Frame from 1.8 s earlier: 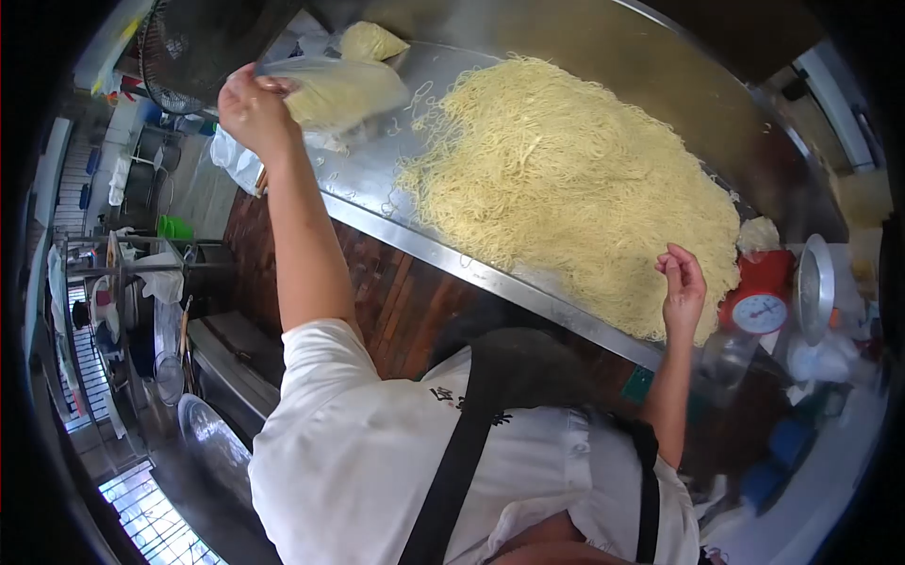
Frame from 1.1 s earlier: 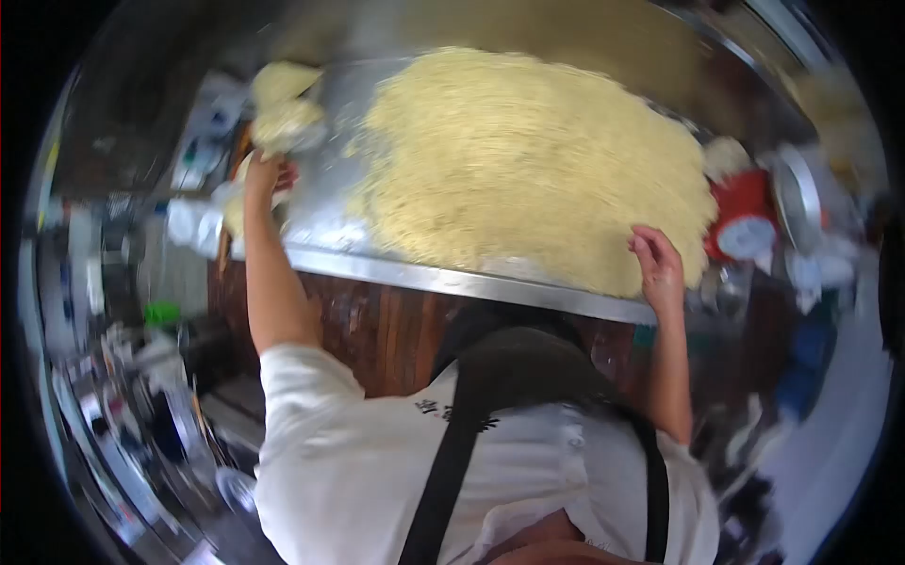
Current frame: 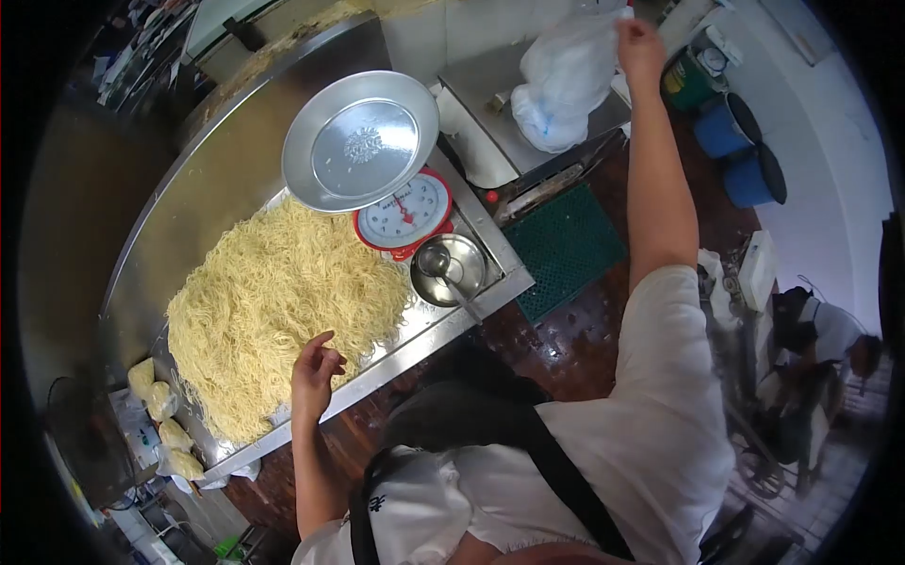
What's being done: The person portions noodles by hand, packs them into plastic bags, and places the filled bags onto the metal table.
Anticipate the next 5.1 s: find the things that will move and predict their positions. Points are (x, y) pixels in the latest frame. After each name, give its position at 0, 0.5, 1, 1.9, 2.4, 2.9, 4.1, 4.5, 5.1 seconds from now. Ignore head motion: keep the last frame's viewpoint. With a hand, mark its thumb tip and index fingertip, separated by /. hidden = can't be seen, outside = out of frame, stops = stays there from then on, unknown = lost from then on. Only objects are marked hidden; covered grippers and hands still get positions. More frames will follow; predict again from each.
clear plastic bag for noodles: (591, 49) (269, 339) (251, 493) (216, 501) (150, 423) (144, 428) (191, 439) (171, 471) (183, 437)
handful of yellow noodles: hidden hidden hidden (189, 422) (119, 425) (147, 421) hidden hidden hidden
left hand: (335, 352)/(331, 334) (194, 329)/(247, 302) (232, 498)/(230, 483) (213, 510)/(208, 507) (128, 428)/(136, 430) (166, 447)/(161, 442) (192, 447)/(185, 434) (167, 462)/(161, 452) (194, 444)/(184, 438)
right hand: (623, 24)/(626, 20) (353, 395)/(344, 392) (279, 493)/(257, 498) (191, 413)/(178, 414) (84, 417)/(71, 407) (152, 421)/(145, 411) (209, 420)/(195, 410) (186, 366)/(179, 361) (198, 381)/(192, 370)

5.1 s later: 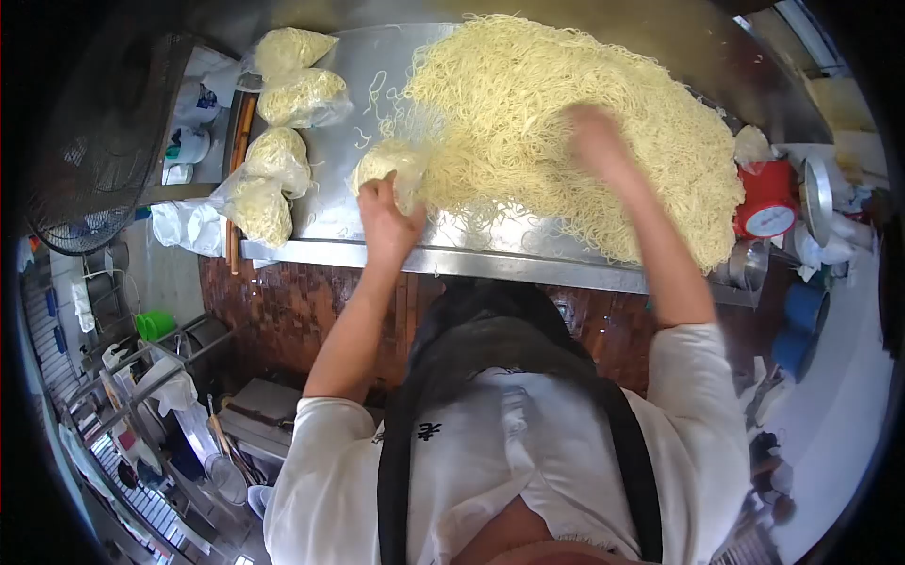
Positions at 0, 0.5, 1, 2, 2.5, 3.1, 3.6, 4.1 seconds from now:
clear plastic bag for noodles: (392, 172) (406, 171) (379, 159) (429, 206) (420, 204) (425, 199) (441, 195) (441, 190)
left hand: (410, 199)/(398, 175) (444, 201)/(443, 191) (409, 161)/(412, 165) (425, 195)/(423, 172) (382, 215)/(376, 205) (369, 174)/(386, 180) (422, 201)/(419, 197) (375, 186)/(392, 189)
right hand: (584, 143)/(571, 119) (410, 181)/(398, 164) (413, 181)/(407, 169) (597, 112)/(591, 97) (595, 112)/(594, 83) (441, 206)/(431, 180) (529, 149)/(525, 145) (483, 160)/(478, 149)

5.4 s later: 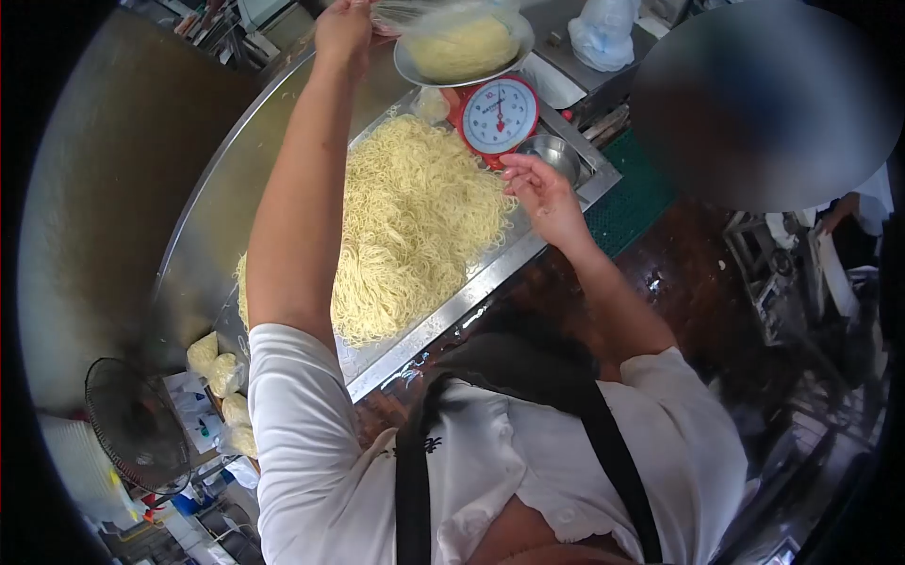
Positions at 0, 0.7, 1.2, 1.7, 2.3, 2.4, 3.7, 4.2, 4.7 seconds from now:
clear plastic bag for noodles: (460, 45) (446, 46) (231, 334) (216, 340) stops
clear plastic bag for noodles: hidden hidden hidden hidden hidden hidden outside (385, 323) (327, 433)
left hand: outside (329, 35)/(334, 30) (144, 301)/(153, 299) (233, 320)/(234, 314) (368, 285)/(371, 278) (379, 271)/(381, 265) (435, 301)/(434, 297) (321, 317)/(349, 293) (309, 438)/(300, 431)
right hand: (515, 180)/(505, 163) (496, 218)/(487, 206) (388, 259)/(383, 251) (361, 322)/(357, 312) (620, 35)/(630, 29) (628, 12)/(641, 8) outside (424, 275)/(427, 276) (300, 402)/(304, 399)

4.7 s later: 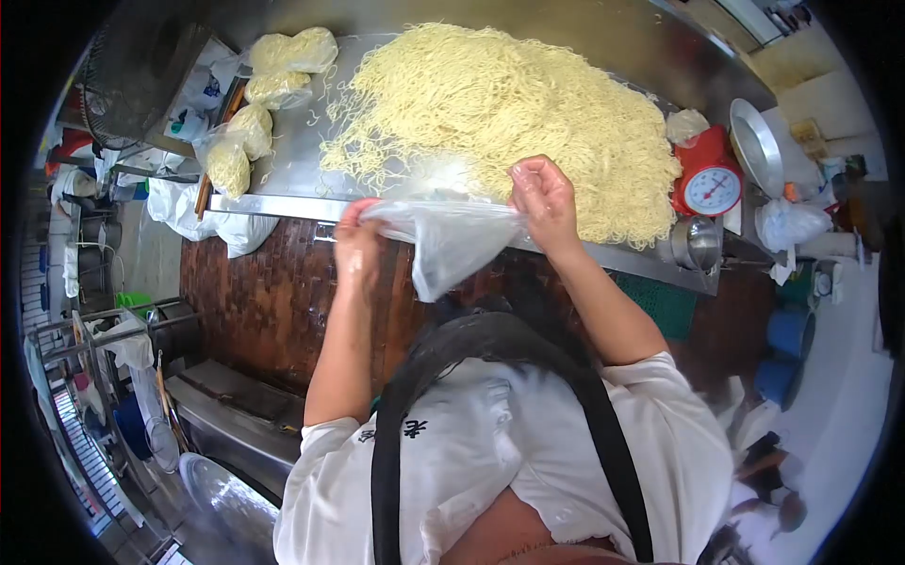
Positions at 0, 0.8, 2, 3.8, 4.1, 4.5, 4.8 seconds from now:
clear plastic bag for noodles: (450, 237) (339, 233) (321, 177) (325, 16) outside (324, 96) (322, 98)
handful of yellow noodles: hidden hidden hidden outside (329, 29) (324, 96) hidden
left hand: (387, 220)/(385, 203) (283, 202)/(285, 207) (288, 140)/(287, 147) outside/(282, 7) outside (321, 131)/(321, 123) (347, 122)/(340, 121)
right hand: (504, 183)/(501, 184) (392, 96)/(384, 91) (442, 78)/(443, 76) unknown

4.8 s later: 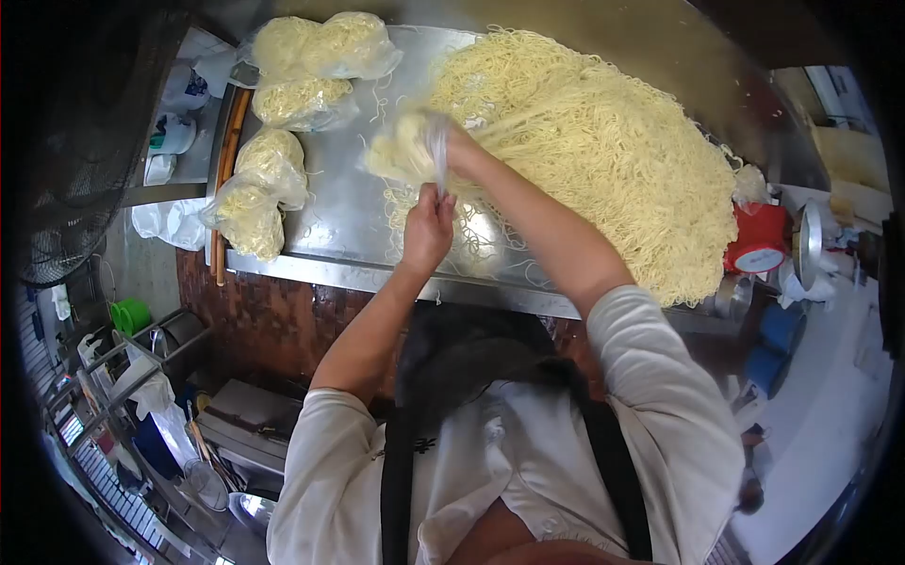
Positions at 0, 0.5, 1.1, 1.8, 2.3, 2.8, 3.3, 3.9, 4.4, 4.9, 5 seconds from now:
clear plastic bag for noodles: (407, 151) (437, 160) (473, 187) (404, 206) (407, 176) (420, 186) (418, 198) (413, 199) (413, 210) (400, 221) (408, 220)
left hand: (451, 198)/(440, 193) (492, 191)/(487, 183) (491, 174)/(490, 155) (372, 190)/(393, 166) (433, 216)/(412, 198) (376, 179)/(391, 178) (373, 167)/(402, 165) (448, 217)/(447, 207) (377, 224)/(383, 204) (366, 196)/(384, 196) (376, 197)/(390, 196)
right hand: (423, 149)/(415, 134) (458, 162)/(446, 143) (527, 195)/(515, 157) (670, 87)/(666, 72) (440, 194)/(433, 168) (423, 188)/(414, 177) (412, 200)/(392, 171) (466, 219)/(465, 214) (453, 229)/(458, 207) (419, 188)/(418, 164) (432, 183)/(428, 166)

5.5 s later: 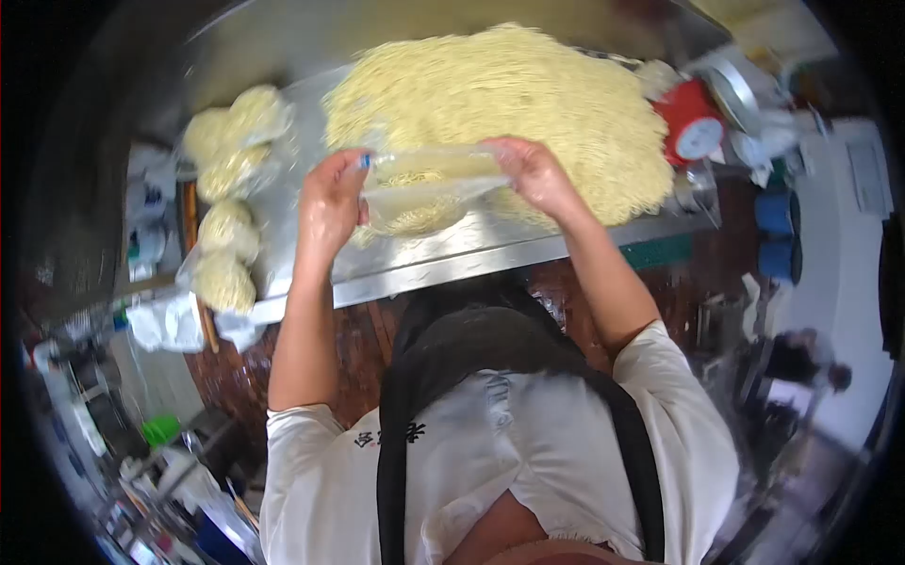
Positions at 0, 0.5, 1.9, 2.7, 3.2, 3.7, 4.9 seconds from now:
clear plastic bag for noodles: (421, 192) (769, 96) (757, 115) (757, 115) (757, 115) (757, 115) hidden
bunch of yellow noodle strands: hidden hidden hidden (684, 57) (678, 49) (741, 59) (783, 59)
left hand: (364, 160)/(374, 160) (780, 66)/(772, 67) (734, 114)/(724, 94) (720, 8)/outside (713, 28)/(704, 35) (642, 127)/(631, 128) (583, 135)/(568, 123)
right hand: (496, 154)/(483, 153) (825, 134)/(827, 124) (718, 239)/(716, 225) (708, 25)/(695, 15) (651, 57)/(654, 35) unknown

